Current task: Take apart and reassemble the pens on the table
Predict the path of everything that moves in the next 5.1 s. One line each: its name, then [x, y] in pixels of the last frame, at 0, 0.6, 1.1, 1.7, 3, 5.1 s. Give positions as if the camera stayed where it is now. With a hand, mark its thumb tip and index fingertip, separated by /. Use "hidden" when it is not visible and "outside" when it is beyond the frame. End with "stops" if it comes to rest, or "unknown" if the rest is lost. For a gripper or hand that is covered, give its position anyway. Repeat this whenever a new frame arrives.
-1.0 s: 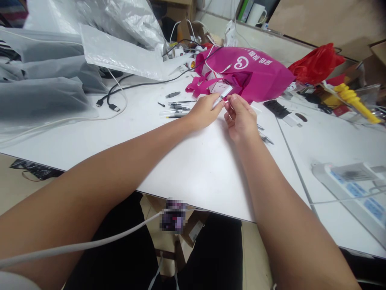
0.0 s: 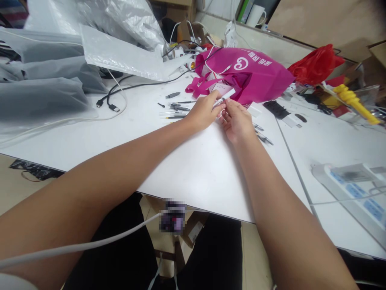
left hand: [224, 105]/[223, 105] [225, 104]/[222, 107] [226, 100]/[228, 100] [225, 104]/[225, 104] [220, 102]/[224, 107] [224, 96]/[221, 109]
right hand: [225, 91]/[224, 102] [229, 89]/[223, 103] [232, 83]/[218, 102] [228, 87]/[221, 103] [222, 96]/[225, 100] [222, 90]/[227, 92]

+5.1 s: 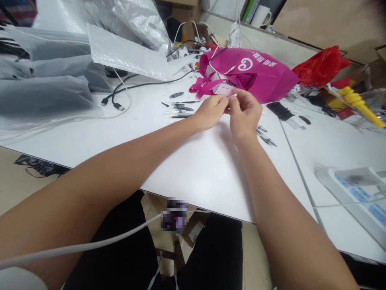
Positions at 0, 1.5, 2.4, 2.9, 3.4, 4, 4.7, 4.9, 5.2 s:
white pen barrel: [230, 97] [230, 95] [229, 96] [219, 98] [214, 95] [213, 87] [212, 86] [198, 88] [179, 90]
left hand: [229, 96]/[225, 109] [233, 87]/[223, 103] [233, 83]/[224, 100] [227, 87]/[218, 97] [223, 84]/[213, 93] [224, 71]/[209, 87] [227, 77]/[211, 86] [217, 79]/[202, 88] [189, 97]/[182, 101]
right hand: [226, 91]/[231, 92] [229, 92]/[230, 92] [225, 93]/[224, 98] [225, 94]/[224, 105] [221, 101]/[222, 107] [211, 117]/[208, 115] [211, 118]/[208, 116] [216, 114]/[214, 112] [213, 113]/[211, 114]

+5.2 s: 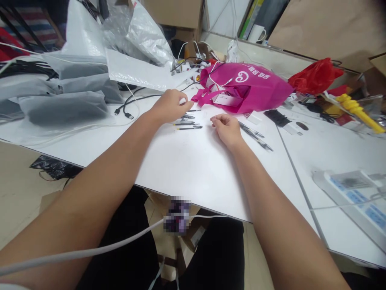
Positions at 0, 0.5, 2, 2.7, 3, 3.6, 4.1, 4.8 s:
white pen barrel: [182, 101] [189, 120] [206, 113] [209, 116] [209, 122] hidden hidden hidden
thin black ink refill: hidden hidden [219, 111] [213, 114] [216, 115] [216, 113] [204, 98] [183, 80]
left hand: [191, 107]/[184, 110] [188, 132]/[190, 130] [212, 113]/[205, 123] [220, 118]/[211, 125] [230, 108]/[212, 124] [224, 114]/[213, 124] [211, 98]/[200, 109] [183, 85]/[182, 96]
right hand: [212, 121]/[211, 122] [209, 123]/[208, 125] [228, 96]/[225, 111] [215, 100]/[216, 114] [214, 101]/[216, 116] [215, 100]/[216, 116] [211, 109]/[212, 113] [190, 124]/[186, 122]

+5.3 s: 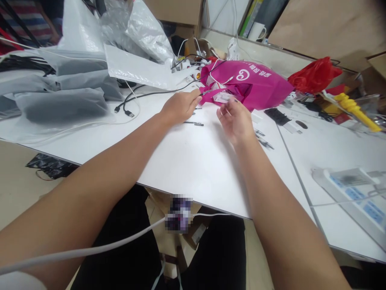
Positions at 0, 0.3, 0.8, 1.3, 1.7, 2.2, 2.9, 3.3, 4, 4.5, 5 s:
white pen barrel: hidden hidden hidden hidden hidden [207, 108] [209, 111] [209, 110] [210, 110] [213, 108] [214, 111]
thin black ink refill: [202, 94] [208, 101] [213, 105] [213, 103] [212, 105] hidden hidden hidden hidden hidden hidden
gray pen grip section: [229, 104] [228, 107] [236, 100] [233, 97] [226, 99] [220, 102] [219, 106] [216, 108] [216, 108] hidden hidden
left hand: [202, 99]/[199, 103] [207, 106]/[205, 111] [209, 109]/[206, 114] [208, 109]/[206, 114] [209, 110]/[208, 114] [211, 111]/[208, 115] [209, 112]/[210, 116] [213, 113]/[211, 112] [213, 112]/[214, 108] [213, 110]/[211, 114] [217, 106]/[212, 119]
right hand: [227, 93]/[224, 101] [230, 92]/[227, 100] [231, 90]/[227, 98] [225, 90]/[221, 97] [218, 93]/[217, 100] [212, 99]/[210, 108] [206, 100]/[216, 114] [214, 92]/[223, 112] [210, 94]/[221, 112] [210, 93]/[219, 110] [211, 93]/[217, 109]

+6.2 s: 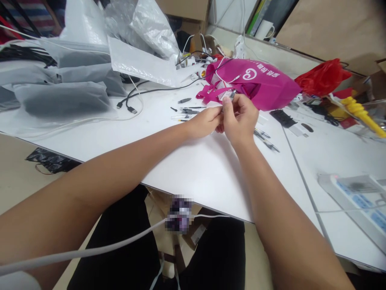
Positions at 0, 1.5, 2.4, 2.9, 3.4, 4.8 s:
white pen barrel: [228, 102] [253, 109] [258, 111] [262, 118] [263, 134] [263, 134]
gray pen grip section: [233, 94] [254, 100] [253, 107] hidden hidden hidden
small black pen part: hidden hidden hidden hidden [311, 132] [206, 125]
left hand: [230, 114]/[224, 125] [215, 105]/[210, 114] [210, 103]/[207, 101] [208, 101]/[192, 106] [209, 105]/[206, 102] [182, 90]/[182, 91]
right hand: [219, 96]/[231, 112] [221, 100]/[218, 108] [256, 112]/[250, 110] [259, 113]/[253, 113] [251, 106]/[252, 113] [214, 126]/[208, 130]

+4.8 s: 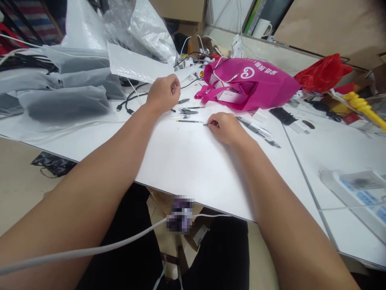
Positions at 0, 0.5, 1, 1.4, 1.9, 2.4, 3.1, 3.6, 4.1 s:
clear pen barrel: [187, 112] [187, 112] [199, 104] [206, 91] [207, 99] [208, 99] [218, 108] [216, 108] [214, 119]
small black pen part: [206, 125] [209, 121] [207, 116] [206, 117] [206, 117] [213, 110] [221, 106] hidden hidden
left hand: [181, 91]/[181, 91] [187, 120]/[185, 118] [199, 110]/[199, 108] [213, 98]/[213, 91] [209, 93]/[210, 88] [213, 91]/[208, 89] [220, 118]/[219, 118] [221, 112]/[220, 115] [224, 112]/[221, 113]
right hand: [213, 125]/[208, 129] [214, 126]/[208, 123] [207, 122]/[207, 118] [206, 124]/[206, 119] [203, 123]/[208, 118] [208, 114]/[213, 113] [219, 93]/[222, 97] [219, 93]/[217, 101] [219, 96]/[214, 101]

